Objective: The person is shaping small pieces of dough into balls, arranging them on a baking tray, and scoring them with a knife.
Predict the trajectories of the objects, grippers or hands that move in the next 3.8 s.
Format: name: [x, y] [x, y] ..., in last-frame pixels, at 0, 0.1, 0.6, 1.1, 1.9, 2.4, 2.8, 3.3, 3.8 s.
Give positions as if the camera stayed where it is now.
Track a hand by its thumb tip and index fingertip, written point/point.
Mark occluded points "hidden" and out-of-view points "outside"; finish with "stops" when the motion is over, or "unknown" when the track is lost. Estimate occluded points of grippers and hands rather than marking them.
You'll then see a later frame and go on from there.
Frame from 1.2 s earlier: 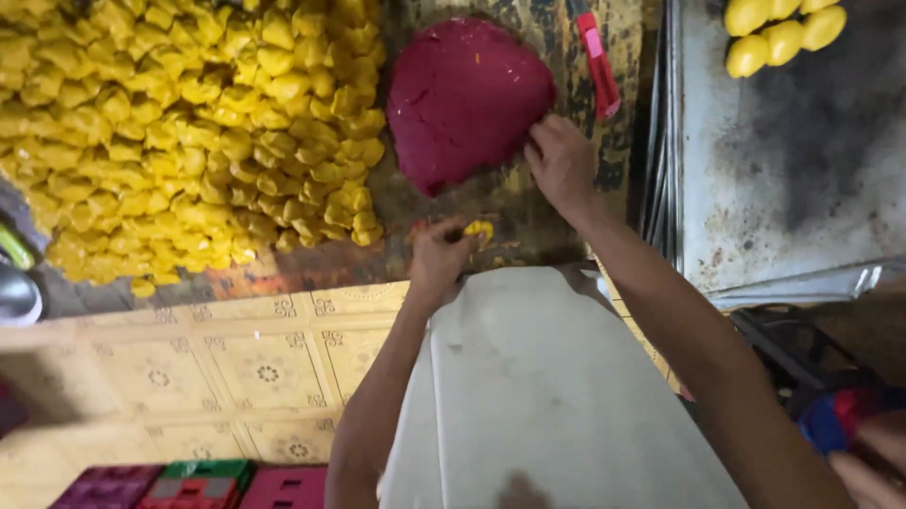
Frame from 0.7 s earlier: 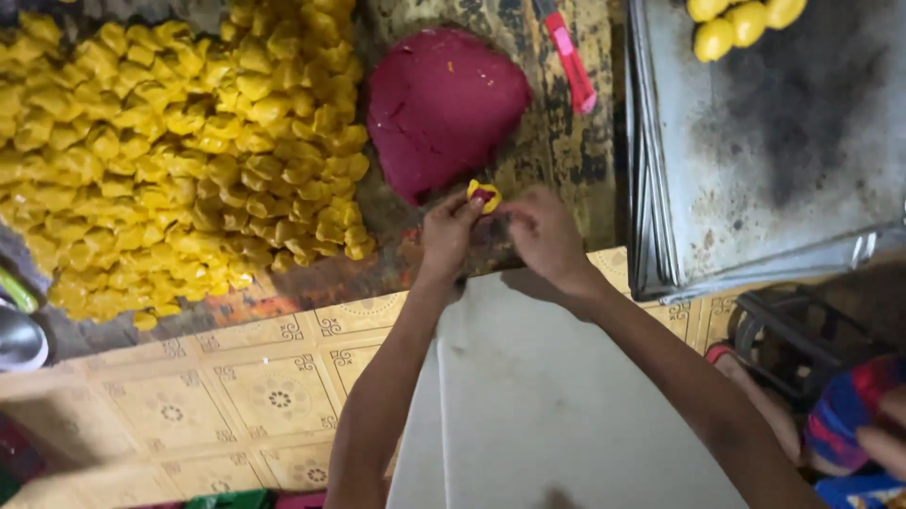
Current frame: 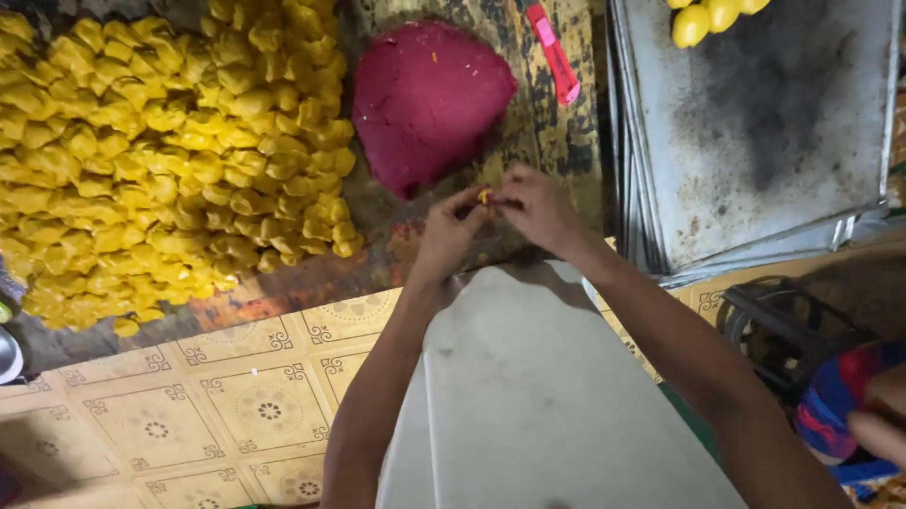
small yellow dough piece: [484, 197] [484, 203] [513, 194] [543, 184] hidden hidden outside hidden hidden
small yellow dough piece: hidden hidden hidden hidden hidden [449, 231] [466, 214] [502, 187] [488, 193]
pinch of magenta filling: hidden hidden hidden hidden hidden hidden [486, 186] [506, 192] hidden
left hand: [488, 215]/[486, 197] [487, 215]/[486, 196] [511, 226]/[504, 196] [487, 193]/[492, 168] [310, 120]/[294, 99] [449, 235]/[445, 223] [470, 217]/[463, 210] [513, 212]/[506, 200] [491, 209]/[493, 188]
right hand: [498, 209]/[493, 200] [500, 209]/[488, 193] [506, 211]/[502, 203] [550, 194]/[553, 183] [734, 59]/[730, 52] [496, 130]/[494, 103] [489, 191]/[486, 186] [508, 202]/[504, 195] [501, 203]/[494, 192]

